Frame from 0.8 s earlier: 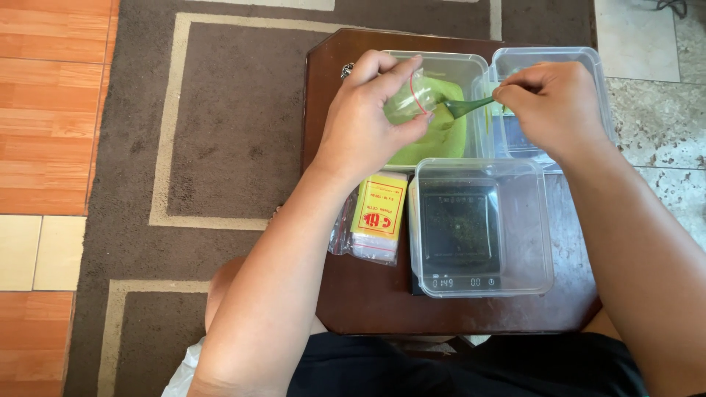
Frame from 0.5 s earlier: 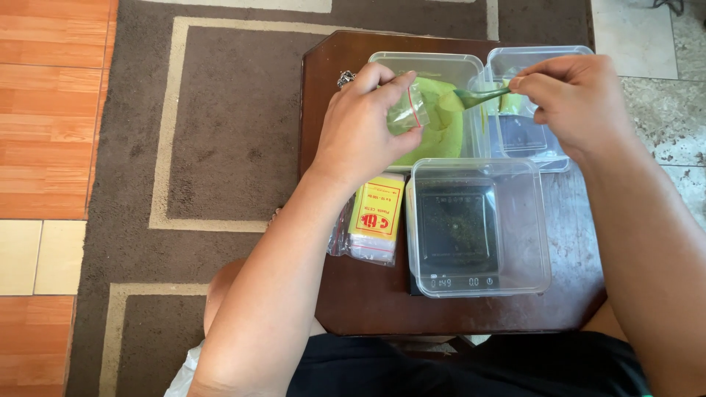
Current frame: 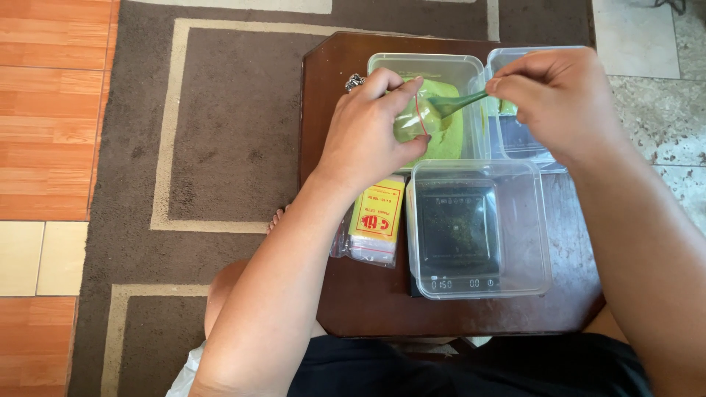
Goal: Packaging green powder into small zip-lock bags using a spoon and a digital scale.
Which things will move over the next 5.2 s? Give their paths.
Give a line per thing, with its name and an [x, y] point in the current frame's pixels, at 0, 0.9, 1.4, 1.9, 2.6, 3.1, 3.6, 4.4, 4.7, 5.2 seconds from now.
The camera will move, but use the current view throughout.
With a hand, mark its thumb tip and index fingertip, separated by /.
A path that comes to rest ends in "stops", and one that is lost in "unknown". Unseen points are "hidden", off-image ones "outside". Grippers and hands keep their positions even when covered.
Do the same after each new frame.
green plastic spoon: [453, 104] [478, 107] [451, 118] hidden hidden hidden hidden [464, 114] stops
small clear zip-lock bag with red seal and green powder: [409, 117] [383, 81] [373, 77] [384, 82] [472, 95] [451, 122] [458, 133] [462, 152] [466, 158] [460, 152]
left hand: [425, 140]/[419, 79] [412, 85]/[384, 24] [406, 81]/[371, 25] [422, 80]/[388, 37] [458, 145]/[453, 111] [455, 141]/[450, 123] [457, 143]/[456, 137] [464, 149]/[465, 147] [472, 164]/[461, 160] [460, 149]/[460, 103]
right hand: [490, 82]/[486, 89] [515, 94]/[514, 91] [473, 110]/[468, 112] [401, 151]/[409, 127] [466, 147]/[466, 117] [466, 165]/[471, 124] [472, 153]/[471, 123] [476, 154]/[480, 138] [477, 168]/[476, 145] [480, 160]/[483, 125]

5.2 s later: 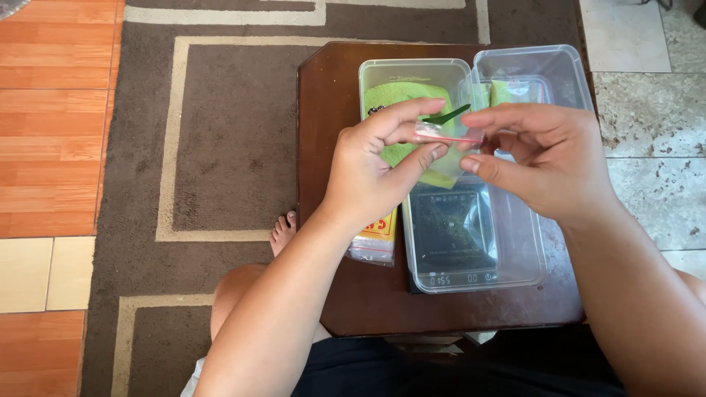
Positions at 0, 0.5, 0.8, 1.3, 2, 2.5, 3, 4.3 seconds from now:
small clear zip-lock bag with red seal and green powder: [445, 151] [443, 160] [440, 162] [438, 176] [484, 216] [473, 210] [478, 224] [509, 86]
left hand: [445, 148]/[441, 105] [446, 153]/[449, 153] [442, 157]/[444, 160] [443, 172]/[437, 175] [461, 206]/[460, 211] [469, 216]/[472, 202] [458, 212]/[459, 220] [386, 128]/[385, 132]
right hand: [465, 158]/[466, 124] [461, 155]/[460, 153] [459, 159]/[459, 158] [457, 170]/[456, 173] [505, 213]/[509, 215] [498, 211]/[501, 215] [500, 227]/[504, 229] [529, 95]/[520, 84]

